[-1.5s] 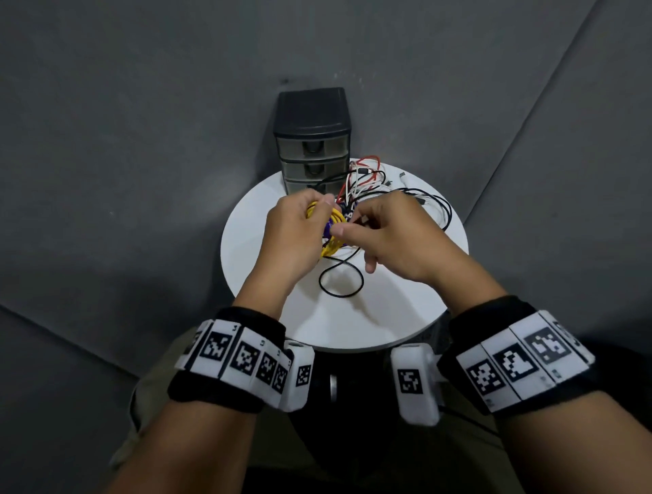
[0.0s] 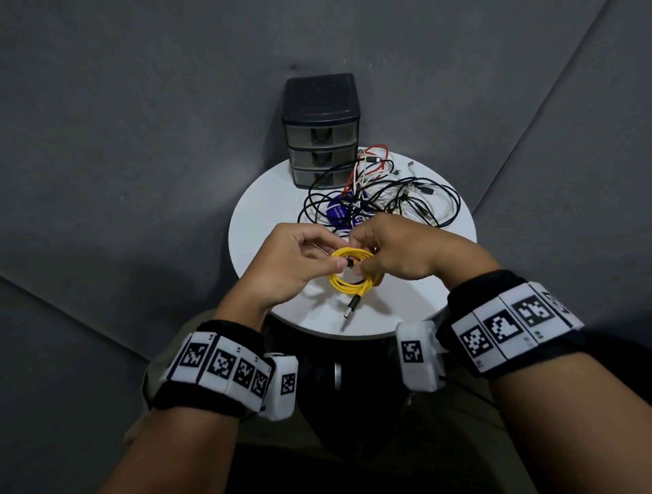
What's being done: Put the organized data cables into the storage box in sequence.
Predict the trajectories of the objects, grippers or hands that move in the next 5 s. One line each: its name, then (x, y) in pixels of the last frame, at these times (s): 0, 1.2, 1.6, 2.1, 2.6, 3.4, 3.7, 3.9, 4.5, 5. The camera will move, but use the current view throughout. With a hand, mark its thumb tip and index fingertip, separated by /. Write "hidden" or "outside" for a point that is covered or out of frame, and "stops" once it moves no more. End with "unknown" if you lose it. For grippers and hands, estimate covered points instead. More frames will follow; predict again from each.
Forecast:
coiled yellow cable: (351, 271) (276, 232) stops
thick black cable: (377, 199) (354, 192) (355, 195) (357, 190) (395, 127) (355, 91) (375, 45) (386, 16) outside outside
left hand: (344, 266)/(347, 248) (274, 223)/(267, 213) (273, 225)/(267, 216) (330, 202)/(317, 206) (378, 43)/(378, 57) (333, 77)/(332, 74) (359, 124)/(320, 68) (367, 133)/(336, 92) (366, 56)/(369, 76) (358, 27)/(359, 48)
right hand: (356, 270)/(358, 266) (355, 205)/(342, 194) (359, 208)/(345, 192) (375, 201)/(382, 202) (367, 201)/(368, 173) (384, 129)/(389, 142) (428, 27)/(419, 55) outside/(429, 13) outside outside

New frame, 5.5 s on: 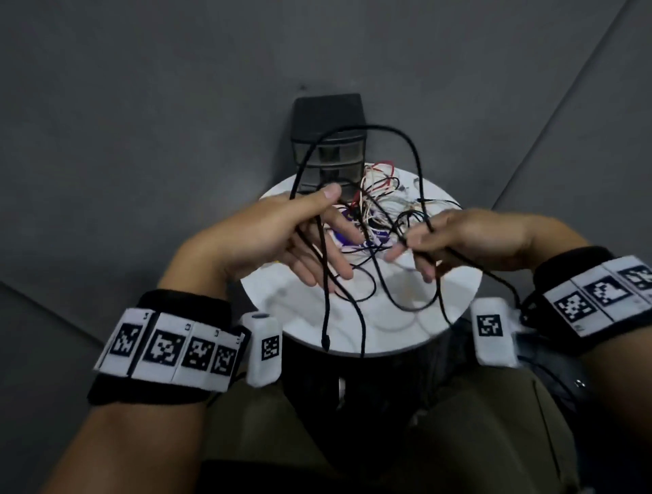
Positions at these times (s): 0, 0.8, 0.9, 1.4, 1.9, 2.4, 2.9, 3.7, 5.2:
thick black cable: (367, 219) (347, 161) (351, 168) (318, 194) (325, 213) (352, 177) (353, 171) (338, 213) (330, 225)
left hand: (339, 191)/(357, 243) (314, 177)/(311, 211) (320, 168)/(321, 200) (284, 167)/(321, 161) (311, 156)/(325, 150) (342, 173)/(363, 190) (333, 185)/(365, 184) (332, 209)/(365, 220) (329, 213)/(353, 228)
right hand: (408, 243)/(391, 259) (390, 182)/(385, 174) (379, 162)/(366, 169) (349, 256)/(351, 279) (356, 286)/(362, 305) (348, 191)/(346, 161) (381, 201)/(385, 218) (345, 171)/(374, 190) (353, 209)/(358, 225)

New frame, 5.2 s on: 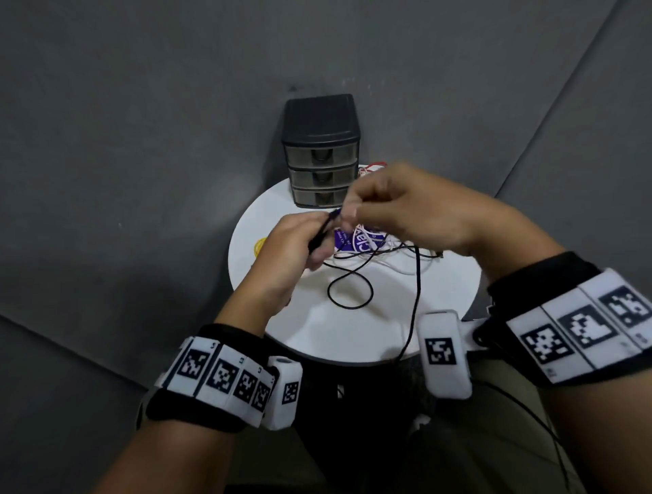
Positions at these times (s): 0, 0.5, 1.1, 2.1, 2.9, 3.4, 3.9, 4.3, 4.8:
thick black cable: (325, 230) (318, 216) (338, 191) (321, 207) (300, 167) (301, 171) (316, 189) (297, 177) (334, 184)
left hand: (323, 218)/(348, 233) (318, 174)/(342, 184) (339, 169)/(377, 186) (325, 186)/(356, 189) (300, 130)/(343, 143) (310, 151)/(321, 187) (310, 151)/(354, 179) (308, 152)/(325, 157) (322, 137)/(348, 179)
right hand: (348, 214)/(354, 230) (333, 237)/(335, 256) (362, 157)/(361, 178) (351, 194)/(350, 226) (346, 145)/(349, 178) (325, 172)/(328, 199) (352, 141)/(344, 175) (312, 219)/(327, 245) (346, 131)/(348, 187)

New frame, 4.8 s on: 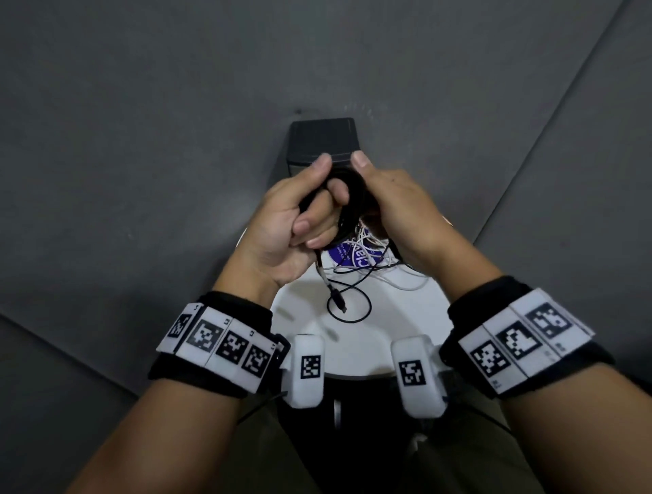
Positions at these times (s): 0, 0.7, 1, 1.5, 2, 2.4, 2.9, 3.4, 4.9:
thick black cable: (336, 204) (335, 263) (317, 274) (326, 282) (329, 284) (334, 281) (337, 275) (335, 264) (332, 254)
left hand: (326, 161)/(350, 200) (338, 217)/(331, 238) (318, 235)/(301, 251) (330, 242)/(313, 254) (332, 246)/(318, 257) (335, 243)/(337, 244) (330, 236)/(328, 251) (321, 220)/(320, 236) (326, 208)/(325, 229)
right hand: (348, 156)/(350, 207) (334, 235)/(349, 261) (345, 258)/(345, 272) (360, 254)/(350, 258) (364, 258)/(355, 258) (375, 229)/(365, 228) (364, 250)/(351, 248) (318, 277)/(333, 272) (342, 254)/(356, 264)

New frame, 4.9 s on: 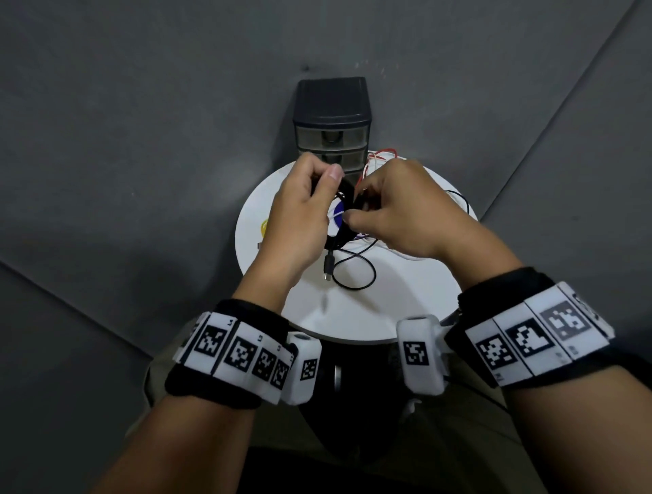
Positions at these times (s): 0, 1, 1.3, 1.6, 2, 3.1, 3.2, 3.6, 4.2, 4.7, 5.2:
coiled yellow cable: (265, 228) (265, 228) (265, 228) (265, 228) (265, 228) (265, 228) (265, 228) (265, 228) (282, 215) (285, 215) (287, 210)
thick black cable: (339, 215) (338, 205) (352, 204) (352, 220) (354, 224) (315, 187) (315, 186) (320, 222) (292, 246) stops
thin black cable: (354, 263) (354, 263) (354, 263) (354, 263) (354, 263) (354, 263) (354, 263) (354, 263) (354, 263) (352, 254) (365, 233)
left hand: (334, 166)/(332, 188) (336, 178)/(337, 173) (344, 189)/(353, 175) (341, 215)/(345, 197) (346, 219)/(339, 199) (305, 176)/(305, 170) (305, 175)/(305, 169) (294, 192)/(294, 192) (280, 232)/(282, 198) (297, 203)/(296, 173) (389, 210)/(386, 205)
right hand: (349, 215)/(363, 225) (340, 204)/(365, 187) (354, 205)/(360, 202) (346, 224)/(365, 217) (350, 228)/(361, 219) (329, 191)/(326, 170) (329, 190)/(326, 168) (331, 225)/(331, 208) (296, 242)/(301, 227) (321, 216)/(320, 212) (395, 200)/(395, 199)

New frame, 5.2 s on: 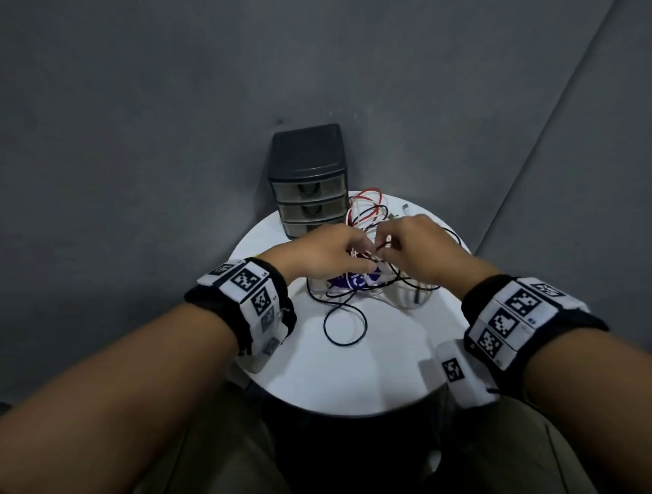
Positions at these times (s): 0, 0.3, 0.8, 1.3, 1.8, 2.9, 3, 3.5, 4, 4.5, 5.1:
thin black cable: (351, 290) (384, 160) (416, 164) (319, 178) (349, 191) (569, 134) (532, 150) (381, 248) (402, 224) (432, 121) (441, 104)
left hand: (374, 265)/(371, 257) (358, 211)/(348, 235) (328, 164)/(313, 190) (384, 68)/(347, 93) (407, 90)/(401, 77) (334, 206)/(328, 232) (329, 191)/(327, 217) (343, 121)/(317, 175) (375, 144)/(353, 199) (348, 166)/(352, 203) (359, 164)/(353, 212)
right hand: (380, 252)/(379, 252) (394, 148)/(405, 156) (483, 153)/(482, 176) (328, 259)/(323, 209) (312, 219)/(315, 216) outside/(621, 82) (587, 123)/(552, 130) (382, 294)/(399, 314) (408, 194)/(387, 160) (473, 134)/(450, 147) (487, 59)/(488, 101)

